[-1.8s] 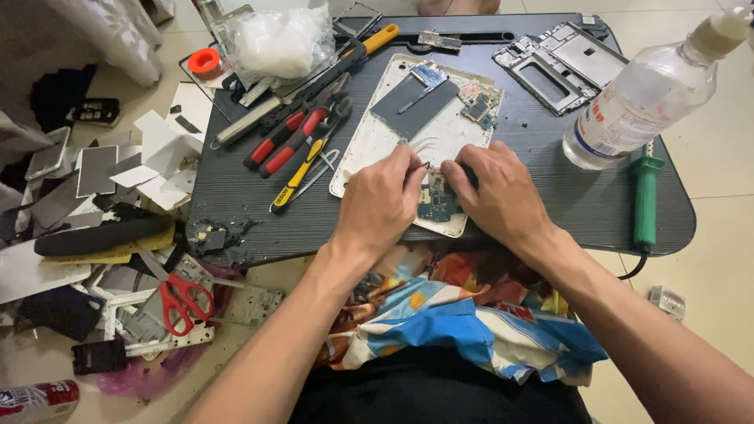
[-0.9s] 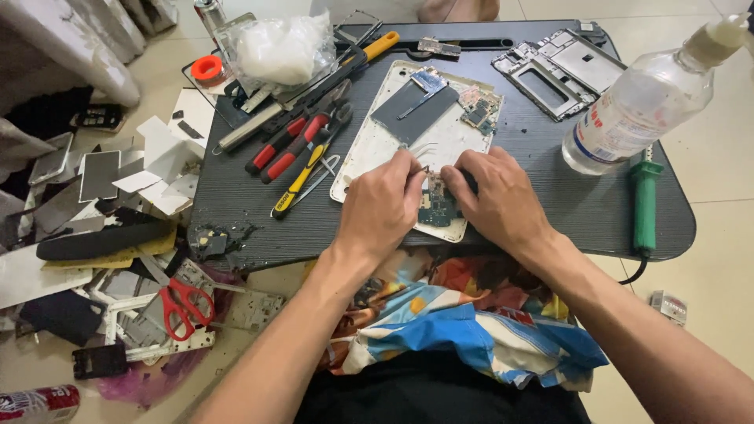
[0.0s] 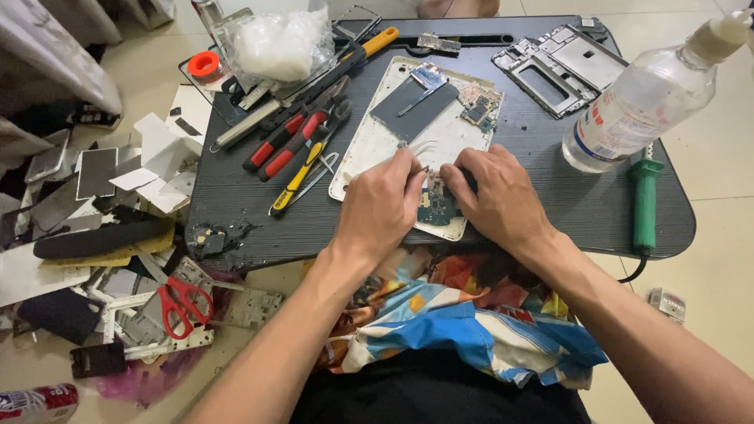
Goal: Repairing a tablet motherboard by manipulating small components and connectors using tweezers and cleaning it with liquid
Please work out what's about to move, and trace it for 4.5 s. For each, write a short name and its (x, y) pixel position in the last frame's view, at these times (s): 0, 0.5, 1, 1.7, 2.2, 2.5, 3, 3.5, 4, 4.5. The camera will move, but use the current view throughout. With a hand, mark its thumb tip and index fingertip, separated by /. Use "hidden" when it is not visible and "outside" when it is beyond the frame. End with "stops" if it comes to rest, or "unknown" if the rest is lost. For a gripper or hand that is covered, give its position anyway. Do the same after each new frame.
thin metal pry tool: (418, 171) (419, 171) (419, 173) (416, 168) (423, 186) (415, 183) (403, 177) (414, 167) stops
left hand: (422, 169)/(417, 179) (422, 169)/(418, 178) (423, 170)/(419, 177) (420, 164)/(420, 173) (449, 185)/(439, 178) (439, 169)/(438, 175) (414, 176)/(421, 166) (421, 166)/(418, 170) (426, 165)/(420, 171) (416, 165)/(417, 172)
right hand: (446, 167)/(460, 180) (446, 167)/(458, 180) (446, 167)/(459, 180) (447, 164)/(457, 178) (453, 174)/(449, 166) (446, 180)/(442, 168) stops

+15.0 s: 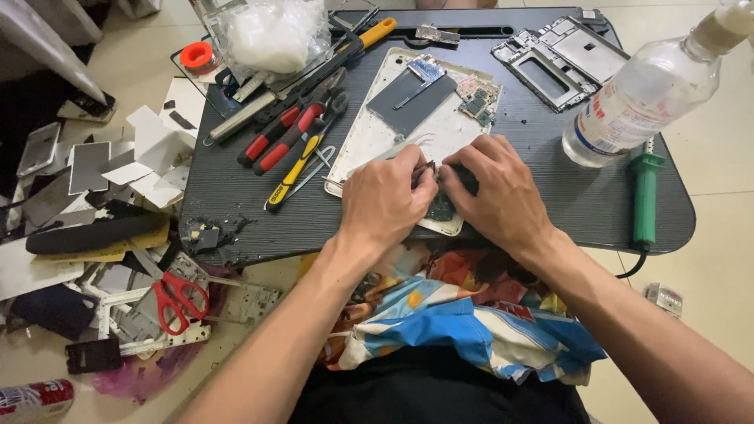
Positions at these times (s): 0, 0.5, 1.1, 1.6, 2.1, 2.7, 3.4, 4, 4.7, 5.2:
dark green motherboard: (442, 197) (441, 196) (442, 196) (444, 178) (435, 185) stops
thin metal pry tool: (418, 170) (418, 173) (419, 173) (403, 159) (412, 157) stops
left hand: (431, 171)/(417, 178) (428, 173)/(417, 181) (430, 177)/(418, 185) (420, 158)/(416, 163) stops
right hand: (442, 166)/(446, 164) (443, 167)/(447, 165) (443, 168)/(446, 164) (460, 162)/(453, 144) (445, 172)/(442, 155) stops

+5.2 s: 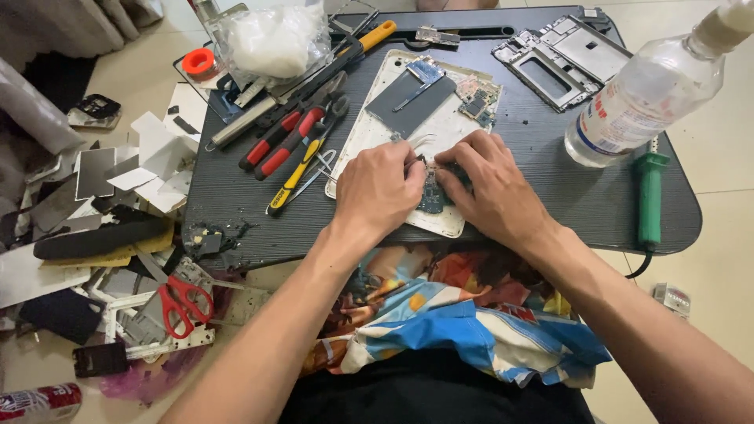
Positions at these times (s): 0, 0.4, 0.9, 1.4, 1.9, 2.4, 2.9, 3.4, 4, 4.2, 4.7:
dark green motherboard: (434, 190) (434, 189) (433, 190) (434, 188) (434, 189) (434, 189) (433, 189) (433, 190) (433, 189) (441, 174) (445, 179)
thin metal pry tool: (411, 163) (412, 166) (411, 165) (412, 164) (414, 162) (414, 162) (411, 165) (412, 166) (411, 165) (392, 149) (401, 165)
left hand: (415, 165)/(408, 176) (417, 164)/(410, 178) (418, 162)/(411, 176) (418, 164)/(411, 174) (420, 160)/(413, 173) (419, 161)/(412, 174) (417, 164)/(410, 176) (418, 167)/(409, 180) (415, 167)/(410, 178) (407, 146)/(405, 160) (416, 163)/(412, 166)
right hand: (440, 172)/(439, 162) (440, 173)/(440, 162) (440, 173)/(440, 162) (440, 173)/(439, 160) (440, 173)/(439, 162) (439, 173)/(438, 164) (441, 176)/(440, 164) (441, 175)/(440, 164) (441, 172)/(440, 159) (443, 172)/(455, 138) (433, 198)/(459, 152)

